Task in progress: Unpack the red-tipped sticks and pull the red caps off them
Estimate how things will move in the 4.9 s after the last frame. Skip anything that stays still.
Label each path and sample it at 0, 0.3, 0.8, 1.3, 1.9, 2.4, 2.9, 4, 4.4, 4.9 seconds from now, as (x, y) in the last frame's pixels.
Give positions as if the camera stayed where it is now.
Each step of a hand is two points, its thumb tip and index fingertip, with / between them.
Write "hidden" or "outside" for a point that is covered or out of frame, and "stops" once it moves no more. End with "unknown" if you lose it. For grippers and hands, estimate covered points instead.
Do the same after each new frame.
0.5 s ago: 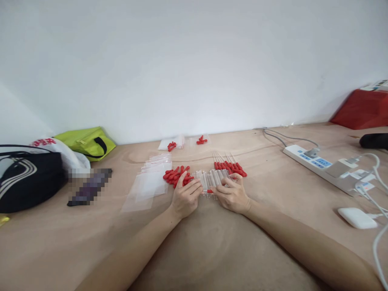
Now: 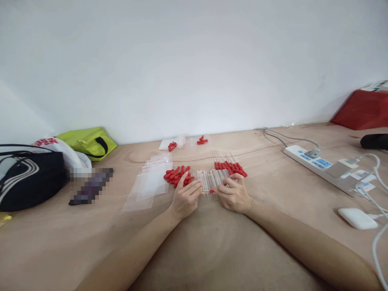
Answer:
red rubber cap: (213, 192) (227, 173) (242, 161) (239, 170) (242, 171) hidden hidden hidden hidden hidden
clear glass tube: (202, 192) (192, 183) (194, 179) (198, 186) hidden hidden hidden hidden hidden hidden
red rubber cap: hidden hidden hidden hidden hidden hidden (241, 165) (212, 188) (213, 190) (224, 174)
clear glass tube: hidden hidden hidden hidden hidden hidden (235, 154) (202, 188) (203, 190) (190, 181)
left hand: (201, 190)/(205, 191) (191, 184)/(194, 181) (192, 182)/(200, 175) (200, 189)/(201, 184) (196, 185)/(195, 180) (193, 183)/(192, 175) (191, 181)/(189, 170) (200, 187)/(202, 188) (200, 188)/(201, 189) (189, 182)/(191, 180)
right hand: (220, 191)/(214, 192) (230, 177)/(226, 173) (243, 165)/(245, 164) (232, 171)/(237, 172) (245, 161)/(245, 164) (234, 164)/(240, 168) (236, 156)/(237, 161) (212, 190)/(213, 188) (215, 191)/(215, 191) (227, 178)/(222, 175)

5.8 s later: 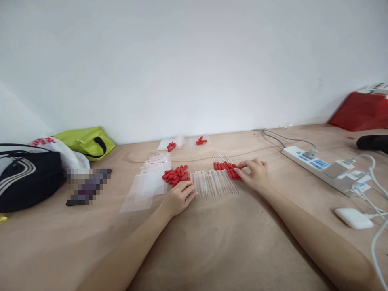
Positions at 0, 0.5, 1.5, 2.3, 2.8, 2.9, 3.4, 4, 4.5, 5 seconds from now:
red rubber cap: hidden hidden (232, 166) (216, 187) (212, 187) (212, 187) (212, 191) (235, 158) (238, 163) (242, 166)
clear glass tube: hidden hidden (227, 158) (204, 187) (202, 187) (202, 188) (203, 191) (193, 174) (206, 178) (211, 187)
left hand: (195, 192)/(197, 189) (196, 194)/(196, 190) (192, 187)/(193, 187) (199, 187)/(202, 178) (204, 187)/(207, 186) (203, 187)/(206, 187) (203, 189)/(206, 190) (189, 180)/(198, 171) (209, 184)/(214, 181) (218, 196)/(216, 190)
right hand: (237, 168)/(239, 168) (249, 164)/(247, 169) (226, 162)/(230, 164) (215, 188)/(216, 189) (213, 187)/(211, 184) (213, 187)/(212, 186) (216, 190)/(212, 190) (237, 163)/(233, 157) (239, 162)/(242, 163) (240, 161)/(241, 164)

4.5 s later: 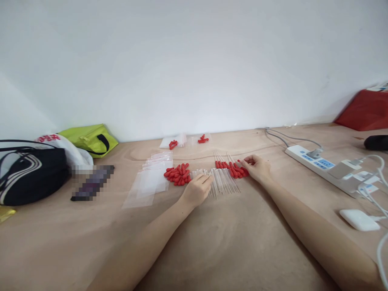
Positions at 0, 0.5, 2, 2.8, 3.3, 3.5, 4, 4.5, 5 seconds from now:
clear glass tube: (207, 176) (213, 185) hidden hidden hidden hidden hidden hidden hidden
red rubber cap: hidden hidden (212, 184) (216, 187) (223, 182) (232, 166) (245, 160) (241, 164) (241, 165)
clear glass tube: hidden hidden (204, 184) (203, 188) (198, 186) (197, 182) (203, 173) (211, 178) (214, 184)
left hand: (210, 182)/(215, 180) (219, 195)/(217, 188) (205, 187)/(207, 184) (203, 187)/(208, 189) (198, 187)/(202, 187) (196, 183)/(199, 181) (202, 179)/(208, 175) (213, 186)/(215, 183) (220, 196)/(218, 182)
right hand: (241, 161)/(244, 162) (242, 160)/(243, 163) (212, 186)/(210, 185) (217, 189)/(216, 187) (225, 182)/(222, 182) (236, 170)/(231, 167) (245, 161)/(246, 156) (237, 164)/(239, 165) (239, 162)/(238, 164)

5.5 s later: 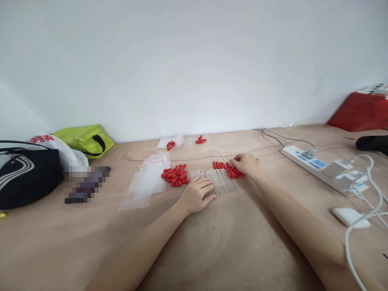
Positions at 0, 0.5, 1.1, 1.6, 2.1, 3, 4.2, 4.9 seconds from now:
red rubber cap: hidden (231, 164) (217, 186) (213, 186) (214, 190) (234, 164) (246, 165) (247, 165)
clear glass tube: hidden (226, 158) (207, 186) (204, 186) (203, 190) (196, 175) (207, 183) hidden
left hand: (216, 197)/(216, 188) (202, 182)/(203, 176) (205, 187)/(208, 179) (204, 186)/(207, 185) (201, 189)/(207, 191) (193, 181)/(200, 176) (212, 195)/(212, 183) (209, 198)/(208, 184)
right hand: (231, 160)/(233, 163) (225, 160)/(228, 162) (216, 186)/(217, 186) (213, 188)/(212, 183) (214, 190)/(214, 189) (235, 168)/(233, 165) (246, 164)/(246, 168) (227, 159)/(228, 162)

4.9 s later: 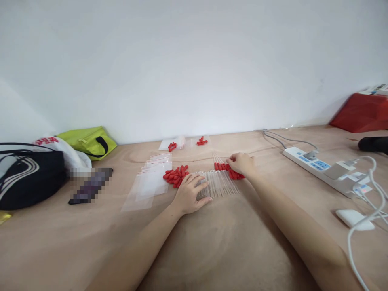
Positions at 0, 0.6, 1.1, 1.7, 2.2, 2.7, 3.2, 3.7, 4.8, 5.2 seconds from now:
red rubber cap: hidden hidden hidden (227, 165) (217, 185) (214, 190) (214, 191) (216, 190) (243, 161) (245, 162)
clear glass tube: hidden hidden hidden (220, 159) (207, 185) (204, 190) (204, 191) (205, 190) (195, 177) (199, 178)
left hand: (211, 199)/(210, 185) (209, 198)/(209, 186) (210, 198)/(209, 185) (209, 198)/(208, 185) (205, 185)/(207, 179) (203, 189)/(204, 189) (201, 189)/(203, 191) (201, 188)/(203, 190) (193, 181)/(198, 177) (199, 183)/(204, 178)
right hand: (228, 160)/(229, 163) (225, 160)/(229, 162) (223, 161)/(225, 163) (223, 161)/(225, 163) (215, 185)/(216, 186) (214, 190)/(214, 188) (217, 192)/(216, 192) (221, 190)/(218, 191) (243, 164)/(241, 161) (248, 165)/(247, 163)

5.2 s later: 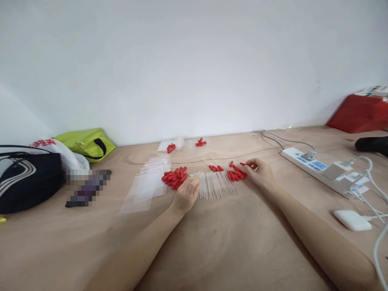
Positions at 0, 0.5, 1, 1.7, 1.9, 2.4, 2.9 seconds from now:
clear glass tube: (198, 179) (209, 183) (211, 186) hidden hidden hidden hidden
clear glass tube with red cap: hidden hidden hidden (219, 165) (220, 164) (214, 183) (208, 189)
left hand: (198, 184)/(203, 179) (209, 190)/(214, 184) (213, 199)/(214, 189) (209, 196)/(207, 185) (204, 189)/(205, 183) (204, 185)/(206, 177) (207, 188)/(208, 189)
right hand: (247, 166)/(245, 165) (243, 169)/(243, 168) (243, 168)/(243, 169) (218, 167)/(223, 169) (219, 164)/(223, 166) (222, 185)/(221, 187) (215, 189)/(213, 187)

